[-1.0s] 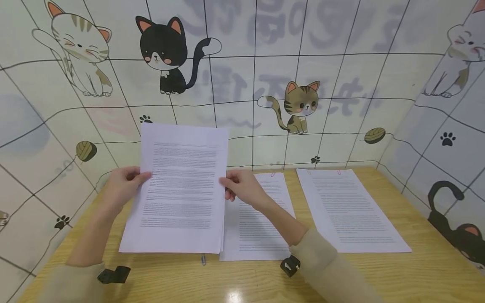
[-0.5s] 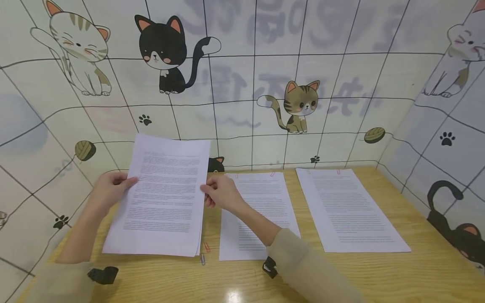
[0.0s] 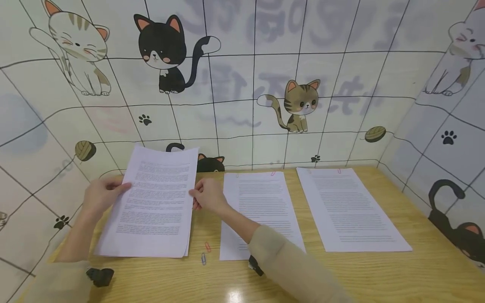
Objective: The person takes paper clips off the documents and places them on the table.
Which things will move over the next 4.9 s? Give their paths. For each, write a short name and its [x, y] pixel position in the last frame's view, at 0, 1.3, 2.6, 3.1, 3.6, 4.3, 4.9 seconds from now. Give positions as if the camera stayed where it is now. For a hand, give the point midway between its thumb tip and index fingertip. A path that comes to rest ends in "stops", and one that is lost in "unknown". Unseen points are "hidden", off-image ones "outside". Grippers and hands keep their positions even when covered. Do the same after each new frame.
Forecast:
stack of printed pages: [154, 200] [149, 215] stops
left hand: [131, 185] [124, 204] [134, 191] [160, 188] [186, 191] [208, 195] [224, 198]
right hand: [193, 194] [192, 211] [214, 191] [237, 179] [258, 176] [286, 178] [293, 187]

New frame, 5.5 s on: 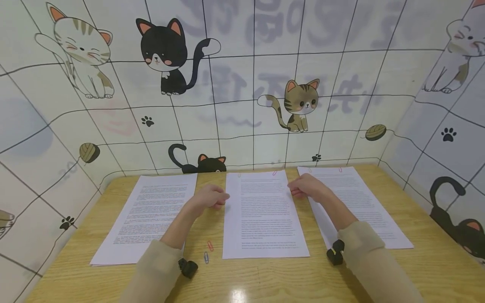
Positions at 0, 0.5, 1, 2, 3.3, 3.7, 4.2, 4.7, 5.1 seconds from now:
stack of printed pages: [262, 212] [261, 211] [261, 209] [262, 210] [263, 215] [263, 218] [263, 219] [262, 221] [260, 226]
left hand: [230, 196] [230, 201] [230, 196] [229, 189] [226, 190] [226, 193] [225, 194] [217, 178] [214, 169]

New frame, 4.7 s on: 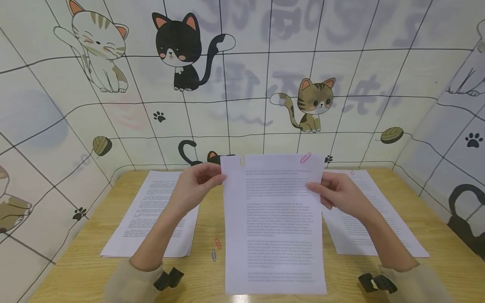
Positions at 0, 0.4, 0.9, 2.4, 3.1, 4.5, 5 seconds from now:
stack of printed pages: [274, 222] [271, 227] [272, 232] [269, 233] [273, 235] [277, 229] [278, 228]
yellow paper clip: [242, 161] [242, 161] [232, 175] [228, 180] [221, 175] hidden hidden
left hand: [228, 176] [226, 167] [230, 172] [228, 175] [220, 170] [213, 203] [212, 222]
right hand: [309, 186] [306, 190] [304, 195] [301, 197] [304, 196] [309, 191] [310, 191]

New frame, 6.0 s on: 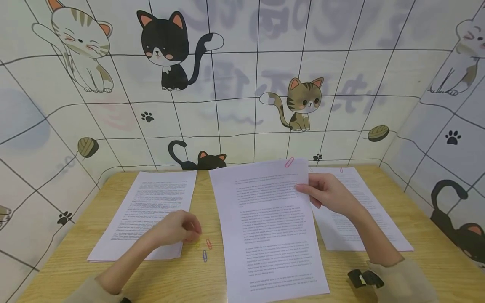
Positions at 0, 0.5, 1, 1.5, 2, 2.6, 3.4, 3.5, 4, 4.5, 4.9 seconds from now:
pink paper clip: [289, 162] [289, 162] [289, 162] [289, 162] [289, 162] [289, 162] [289, 162] [289, 162] [289, 162] [284, 169] [283, 170]
left hand: [201, 236] [198, 218] [200, 203] [203, 187] [216, 181] [238, 174] [263, 168] [266, 166] [283, 162] [288, 165] [287, 166]

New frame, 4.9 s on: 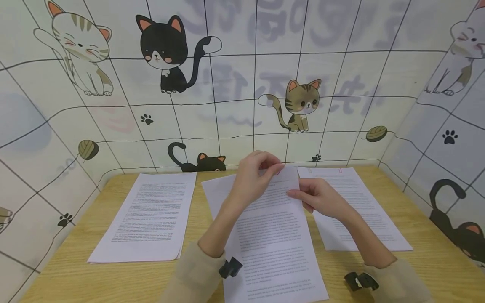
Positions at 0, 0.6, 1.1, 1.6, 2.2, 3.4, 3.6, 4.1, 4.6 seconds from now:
pink paper clip: [279, 170] [277, 171] [278, 169] [276, 165] [261, 166] [220, 173] [216, 177] [209, 198] [199, 218]
left hand: [285, 166] [283, 166] [281, 164] [279, 159] [265, 161] [222, 169] [218, 174] [212, 194] [204, 214]

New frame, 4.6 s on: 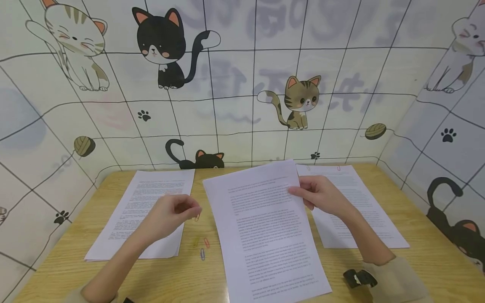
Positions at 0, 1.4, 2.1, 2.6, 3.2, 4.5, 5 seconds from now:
stack of printed pages: [264, 229] [264, 228] [263, 228] [263, 227] [264, 224] [265, 218] [261, 213]
pink paper clip: [197, 216] [189, 246] stops
left hand: [203, 212] [192, 246] [194, 227] [202, 216] [214, 197] [227, 193] [224, 187]
right hand: [293, 194] [293, 194] [293, 193] [295, 193] [296, 187] [299, 180] [300, 185]

